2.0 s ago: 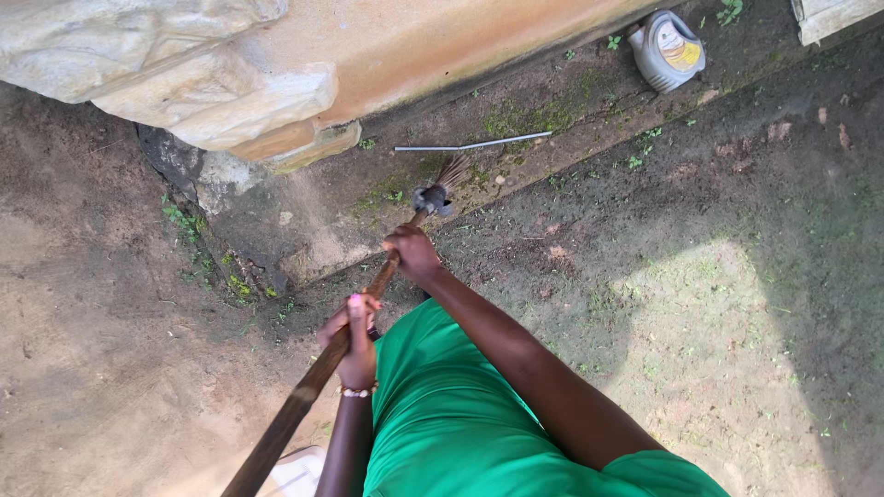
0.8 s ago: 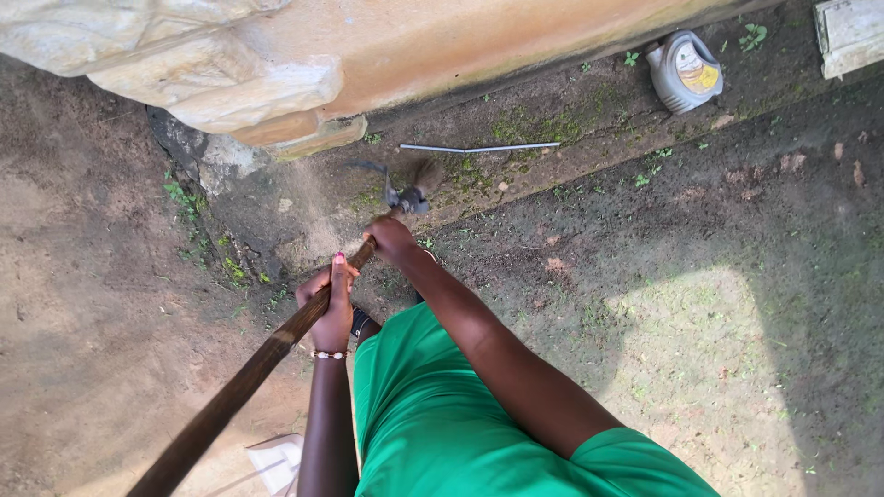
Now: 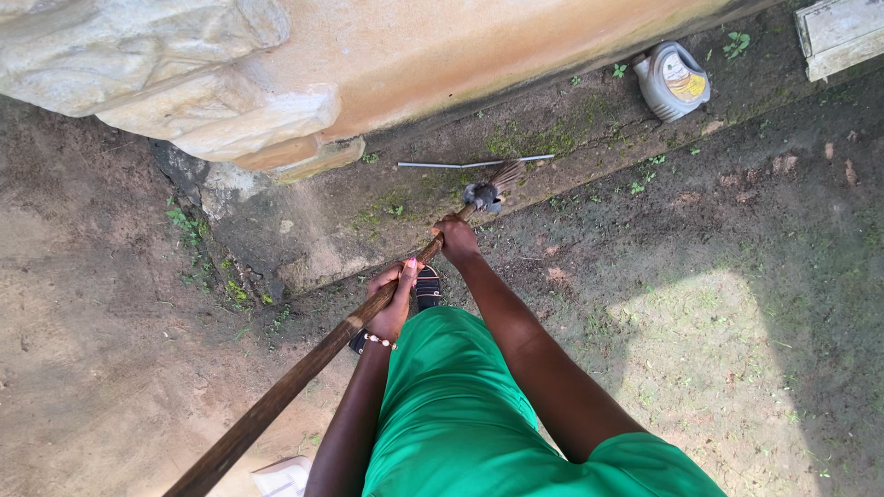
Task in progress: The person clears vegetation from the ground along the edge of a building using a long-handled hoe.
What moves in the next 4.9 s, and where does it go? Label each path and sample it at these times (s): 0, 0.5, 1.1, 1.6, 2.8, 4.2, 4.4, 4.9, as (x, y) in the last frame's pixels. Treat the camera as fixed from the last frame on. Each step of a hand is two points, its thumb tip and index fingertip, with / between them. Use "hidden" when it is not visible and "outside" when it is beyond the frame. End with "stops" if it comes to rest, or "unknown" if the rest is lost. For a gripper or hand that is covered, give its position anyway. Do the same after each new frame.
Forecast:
long wooden-handled broom: (362, 316) (359, 317) (340, 383) (363, 372) (437, 469) (508, 351) (522, 333) (535, 325)
thin bent metal rod: (475, 164) (457, 132) stops
left hand: (411, 265)/(415, 283) (395, 261)/(389, 284) (339, 350)/(353, 370) (380, 324)/(390, 338) (431, 443)/(451, 447) (535, 294)/(552, 308) (551, 266)/(564, 266) (579, 262)/(594, 268)
right hand: (444, 237)/(434, 229) (413, 218)/(404, 213) (359, 285)/(354, 286) (409, 272)/(408, 271) (424, 330)/(424, 333) (546, 259)/(541, 262) (531, 234)/(529, 236) (562, 240)/(552, 242)

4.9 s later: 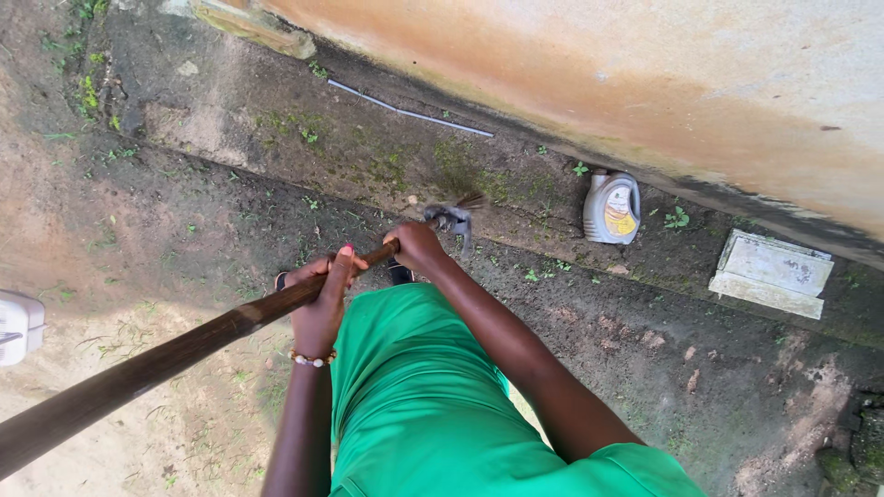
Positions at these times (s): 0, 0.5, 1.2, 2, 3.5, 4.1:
long wooden-handled broom: (287, 300) (317, 288) (310, 278) (161, 349) outside outside
left hand: (345, 256)/(358, 273) (390, 254)/(396, 271) (388, 247)/(394, 265) (258, 296)/(274, 319) outside outside
right hand: (400, 252)/(390, 248) (421, 267)/(415, 262) (428, 257)/(424, 257) (358, 283)/(356, 277) (5, 208)/outside outside

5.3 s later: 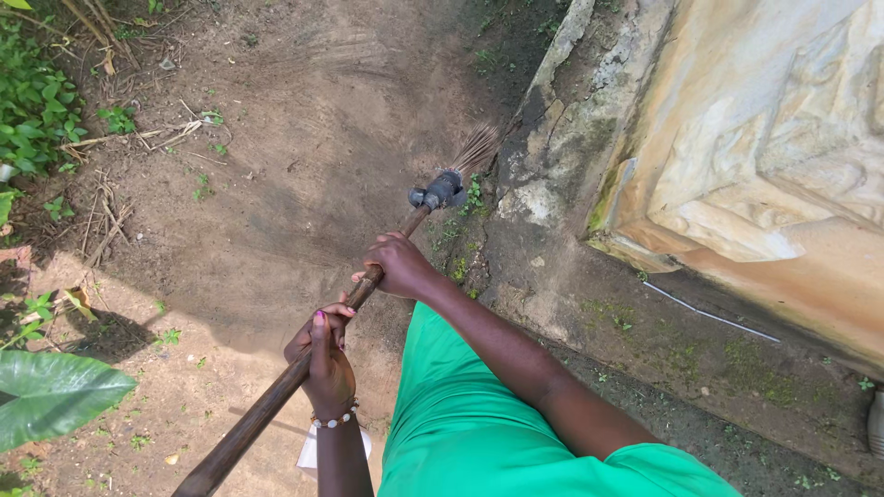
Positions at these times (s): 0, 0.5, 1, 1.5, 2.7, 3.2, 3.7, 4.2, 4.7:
long wooden-handled broom: (307, 362) (300, 230) (323, 176) (312, 111) (405, 75) (476, 84) (490, 28) outside (521, 39)
left hand: (317, 315)/(342, 332) (343, 171)/(353, 194) (375, 134)/(382, 154) (369, 85)/(367, 110) (473, 76)/(461, 94) (543, 97)/(526, 105) (563, 10)/(555, 30) outside (587, 49)/(574, 61)
right hand: (358, 280)/(379, 276) (389, 207)/(389, 202) (413, 192)/(415, 189) (412, 156)/(413, 153) (466, 146)/(472, 142) (518, 163)/(527, 159) (529, 109)/(534, 96) (539, 69)/(542, 56) (547, 137)/(562, 136)

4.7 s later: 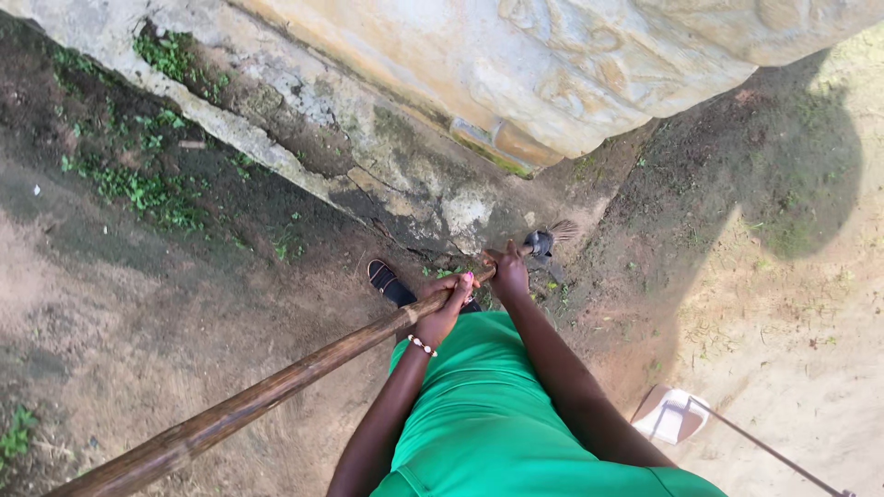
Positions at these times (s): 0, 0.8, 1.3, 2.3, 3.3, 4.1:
long wooden-handled broom: (405, 318) (276, 309) (348, 275) (387, 288) (386, 326) (345, 380)
left hand: (469, 279)/(476, 291) (277, 244)/(297, 259) (397, 261)/(397, 276) (459, 272)/(462, 293) (461, 331)/(461, 352) (415, 387)/(422, 398)
right hand: (487, 268)/(487, 251) (331, 220)/(320, 214) (443, 295)/(445, 290) (479, 299)/(477, 294) (474, 346)/(473, 340) (450, 345)/(446, 337)

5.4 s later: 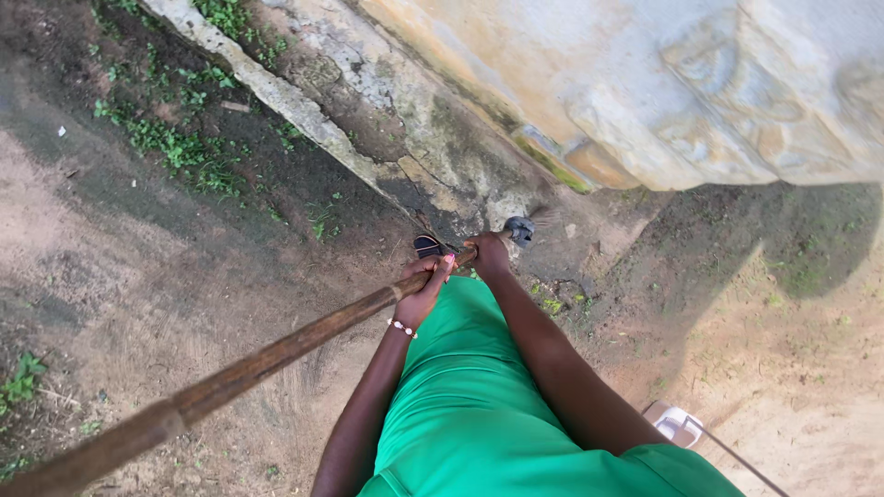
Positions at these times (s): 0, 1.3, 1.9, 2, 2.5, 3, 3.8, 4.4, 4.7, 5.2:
long wooden-handled broom: (392, 293) (349, 312) (204, 377) (228, 371) (361, 301) (288, 311) (285, 332) (322, 345) (303, 331) (312, 395)
left hand: (449, 260)/(451, 275) (393, 295)/(402, 306) (170, 367)/(190, 390) (240, 342)/(255, 359) (411, 300)/(418, 310) (261, 303)/(283, 307) (312, 306)/(327, 318) (341, 313)/(357, 317) (387, 281)/(399, 294) (299, 354)/(323, 354)
right hand: (469, 251)/(465, 243) (439, 283)/(437, 277) (295, 282)/(301, 283) (350, 281)/(346, 281) (440, 288)/(438, 279) (317, 298)/(315, 294) (371, 268)/(361, 265) (404, 278)/(394, 263) (437, 270)/(427, 265) (357, 284)/(347, 288)

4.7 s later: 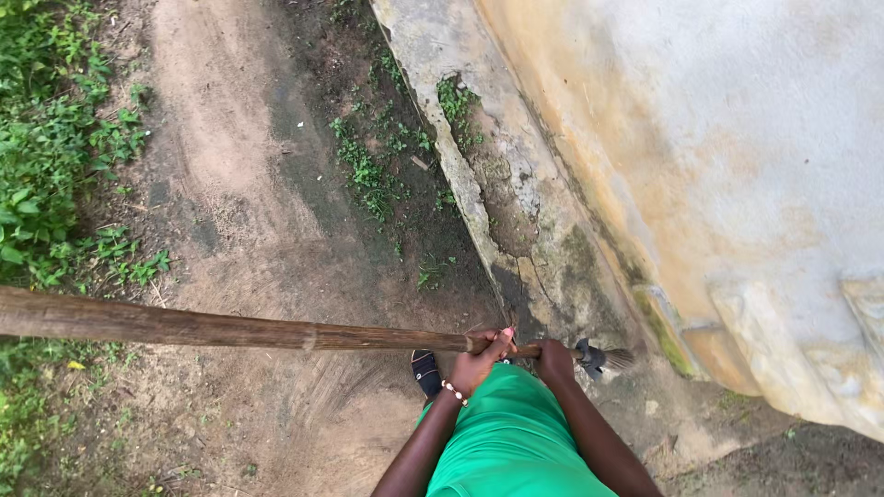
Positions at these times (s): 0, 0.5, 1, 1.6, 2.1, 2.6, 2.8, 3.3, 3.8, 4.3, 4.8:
long wooden-handled broom: (407, 340) (389, 395) (432, 372) (389, 333) (301, 289) (375, 253) (352, 253) (348, 227) (388, 240) (366, 227) (448, 223)
left hand: (509, 335)/(511, 351) (421, 349)/(435, 361) (478, 336)/(491, 348) (419, 290)/(425, 303) (315, 234)/(331, 247) (406, 216)/(413, 234) (371, 210)/(385, 220) (371, 172)/(385, 188) (413, 188)/(423, 202) (394, 168)/(405, 183) (502, 192)/(502, 214)
right hand: (532, 356)/(525, 348) (459, 329)/(450, 327) (520, 335)/(515, 328) (457, 296)/(452, 292) (396, 244)/(386, 233) (457, 252)/(456, 248) (429, 239)/(424, 238) (431, 224)/(426, 222) (449, 220)/(446, 215) (449, 221)/(446, 217) (526, 256)/(522, 251)

